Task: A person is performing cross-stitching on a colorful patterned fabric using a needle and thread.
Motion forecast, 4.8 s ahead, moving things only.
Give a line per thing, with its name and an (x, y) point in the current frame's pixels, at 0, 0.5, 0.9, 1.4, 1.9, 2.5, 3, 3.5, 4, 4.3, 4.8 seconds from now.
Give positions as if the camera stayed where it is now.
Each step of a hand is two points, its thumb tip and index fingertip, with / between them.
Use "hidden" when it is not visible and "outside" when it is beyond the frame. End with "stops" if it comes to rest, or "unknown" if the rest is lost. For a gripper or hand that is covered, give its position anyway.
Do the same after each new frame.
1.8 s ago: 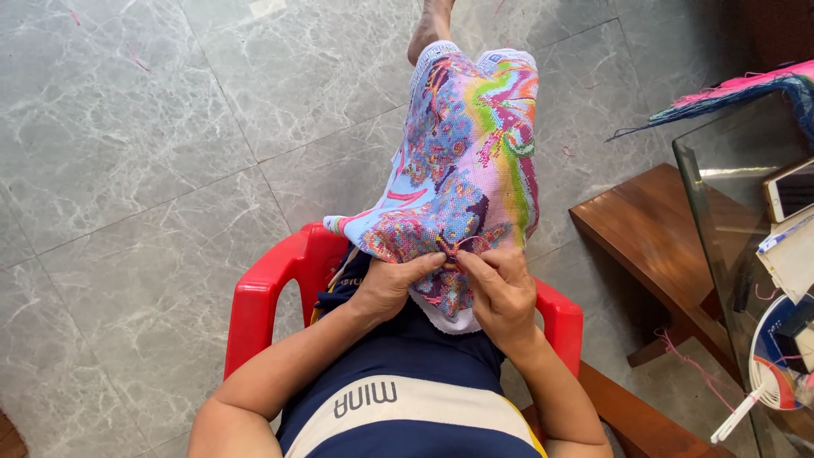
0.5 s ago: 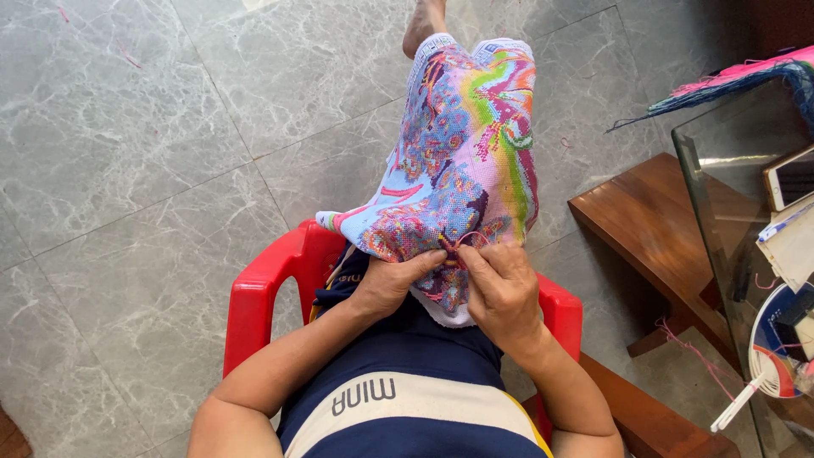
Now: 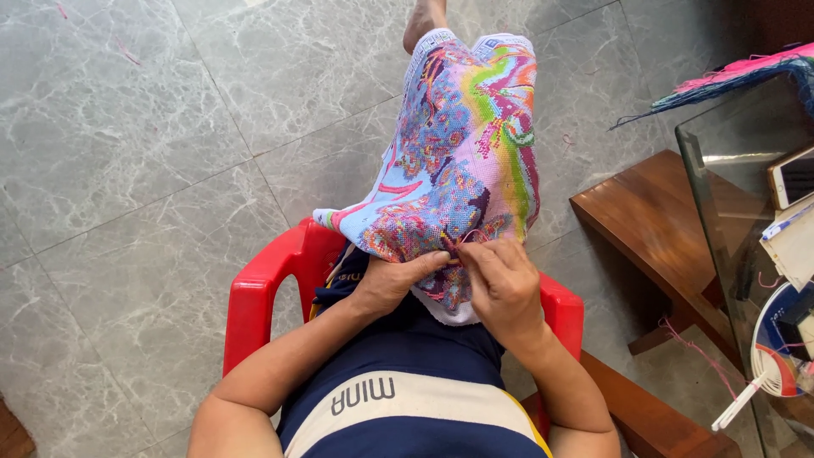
needle with pink thread: (455, 247) (450, 246) (452, 248) (455, 257) (427, 310) (455, 250) (454, 251) (452, 248) (451, 247) (450, 248) (456, 248)
left hand: (448, 252)/(446, 228) (445, 238)/(442, 215) (450, 248)/(445, 219) (451, 270)/(449, 242) (442, 257)/(442, 228) (442, 251)/(437, 222) (444, 254)/(443, 230) (445, 247)/(441, 223) (447, 243)/(439, 217) (447, 244)/(440, 218) (452, 260)/(451, 234)
right hand: (467, 251)/(462, 249) (458, 246)/(455, 249) (460, 247)/(462, 243) (458, 275)/(450, 268) (426, 332)/(421, 329) (467, 260)/(461, 253) (468, 258)/(460, 254) (463, 250)/(458, 250) (459, 248)/(455, 249) (461, 247)/(455, 250) (464, 253)/(460, 249)

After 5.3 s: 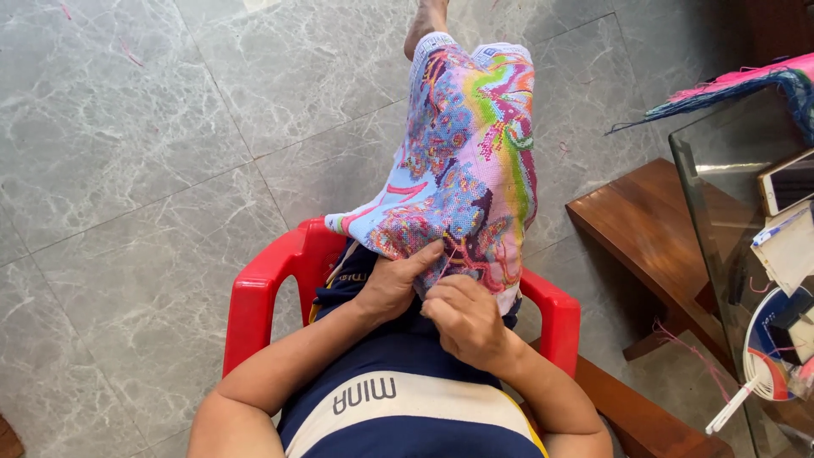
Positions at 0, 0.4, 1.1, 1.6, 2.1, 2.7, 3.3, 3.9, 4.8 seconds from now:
needle with pink thread: (427, 298) (500, 252) (454, 248) (452, 249) (451, 248) (450, 259) (417, 313) (456, 252) (455, 250)
left hand: (441, 240)/(440, 221) (436, 244)/(433, 222) (448, 248)/(443, 224) (449, 247)/(443, 221) (449, 247)/(443, 220) (447, 264)/(445, 240) (441, 243)/(441, 223) (445, 246)/(441, 223) (444, 249)/(442, 223)
right hand: (428, 318)/(420, 314) (502, 260)/(496, 255) (467, 255)/(460, 249) (462, 251)/(459, 250) (454, 249)/(456, 245) (445, 275)/(444, 272) (428, 317)/(416, 313) (465, 259)/(460, 253) (467, 253)/(461, 253)

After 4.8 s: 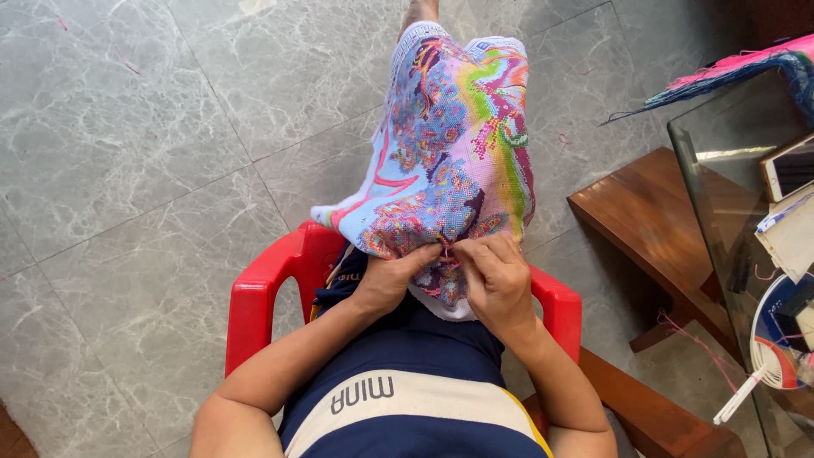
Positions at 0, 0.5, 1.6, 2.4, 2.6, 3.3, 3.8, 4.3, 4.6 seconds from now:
needle with pink thread: (450, 246) (451, 246) (456, 246) (452, 243) (446, 242) (480, 186) (459, 238) (417, 154) (435, 150)
right hand: (462, 249)/(456, 248) (459, 246)/(455, 247) (465, 248)/(462, 246) (461, 248)/(458, 240) (452, 247)/(445, 240) (492, 188)/(482, 191) (473, 236)/(464, 237) (427, 153)/(418, 158) (443, 147)/(441, 148)

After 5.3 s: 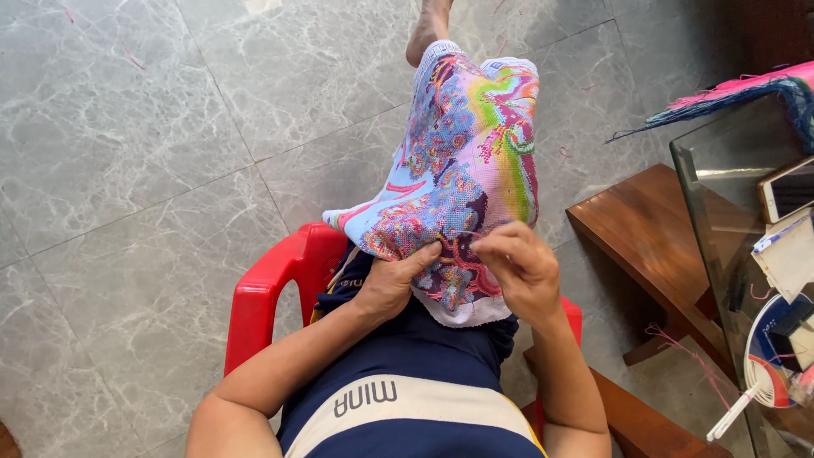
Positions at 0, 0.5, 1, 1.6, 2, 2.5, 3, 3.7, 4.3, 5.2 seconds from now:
needle with pink thread: (471, 243) (471, 249) (455, 255) (457, 257) (452, 255) (452, 258) (456, 256) (425, 314) (456, 263) (456, 262)
left hand: (440, 243)/(435, 220) (437, 252)/(435, 228) (442, 252)/(437, 228) (443, 257)/(439, 234) (440, 252)/(438, 228) (446, 253)/(443, 229) (451, 279)/(449, 254) (442, 254)/(439, 233) stops
right hand: (480, 248)/(474, 247) (479, 249)/(477, 247) (469, 263)/(460, 258) (470, 267)/(460, 260) (464, 256)/(458, 258) (460, 258)/(456, 260) (463, 267)/(454, 256) (426, 329)/(419, 323) (462, 271)/(458, 264) (464, 267)/(459, 267)

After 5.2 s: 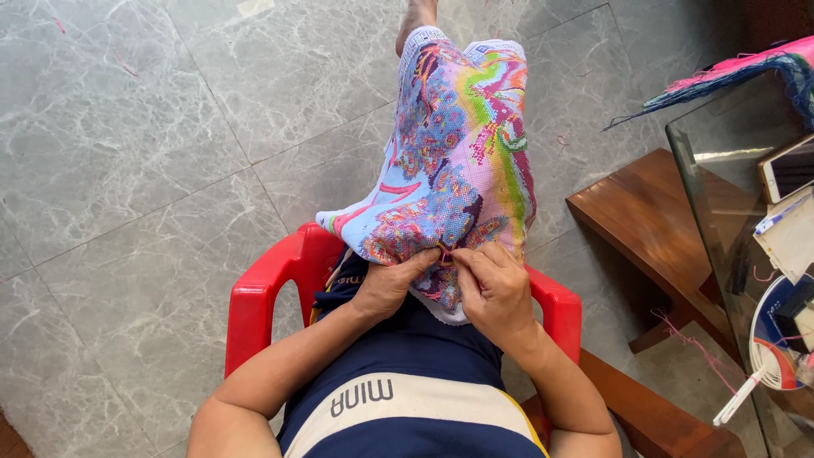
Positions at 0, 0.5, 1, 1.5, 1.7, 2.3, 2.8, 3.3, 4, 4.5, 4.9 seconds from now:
colorful cross-stitch fabric: (449, 179) (454, 175) (455, 174) (454, 172) (453, 172) (453, 170) (453, 169) (450, 171) (450, 172) (437, 169) (437, 160)
needle with pink thread: (449, 252) (450, 245) (455, 242) (455, 243) (455, 243) (454, 244) (450, 243) (451, 243) (450, 238) (423, 211) (443, 138)
left hand: (436, 248)/(435, 224) (442, 243)/(439, 220) (447, 237)/(452, 226) (447, 240)/(457, 230) (448, 240)/(458, 230) (446, 242)/(456, 232) (442, 241)/(451, 229) (447, 245)/(449, 224) (448, 254)/(447, 225) (430, 239)/(430, 212) (418, 232)/(424, 205)
right hand: (458, 257)/(452, 256) (457, 244)/(452, 247) (461, 242)/(459, 246) (460, 243)/(458, 247) (460, 244)/(458, 247) (458, 244)/(456, 248) (454, 243)/(453, 247) (456, 246)/(455, 246) (451, 240)/(452, 236) (433, 196)/(434, 206) (449, 144)/(447, 153)

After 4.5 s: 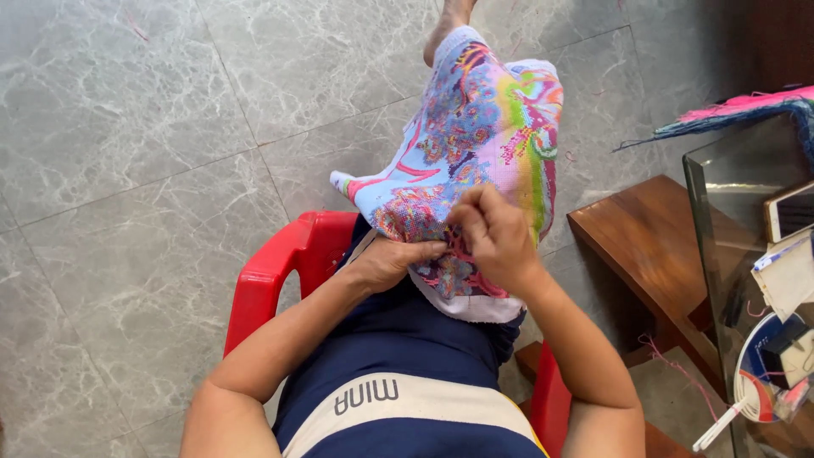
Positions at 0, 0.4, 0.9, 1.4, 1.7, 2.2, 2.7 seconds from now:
needle with pink thread: (449, 219) (481, 148) (463, 222) stops
left hand: (453, 248)/(455, 221) (443, 240)/(450, 213) (447, 227)/(455, 206) (451, 224)/(458, 205) (450, 225)/(456, 208) (456, 226)/(460, 208) (456, 229)/(460, 208)
right hand: (462, 205)/(461, 215) (487, 156)/(483, 164) (478, 224)/(465, 223) (471, 227)/(460, 227) (474, 228)/(459, 229) stops

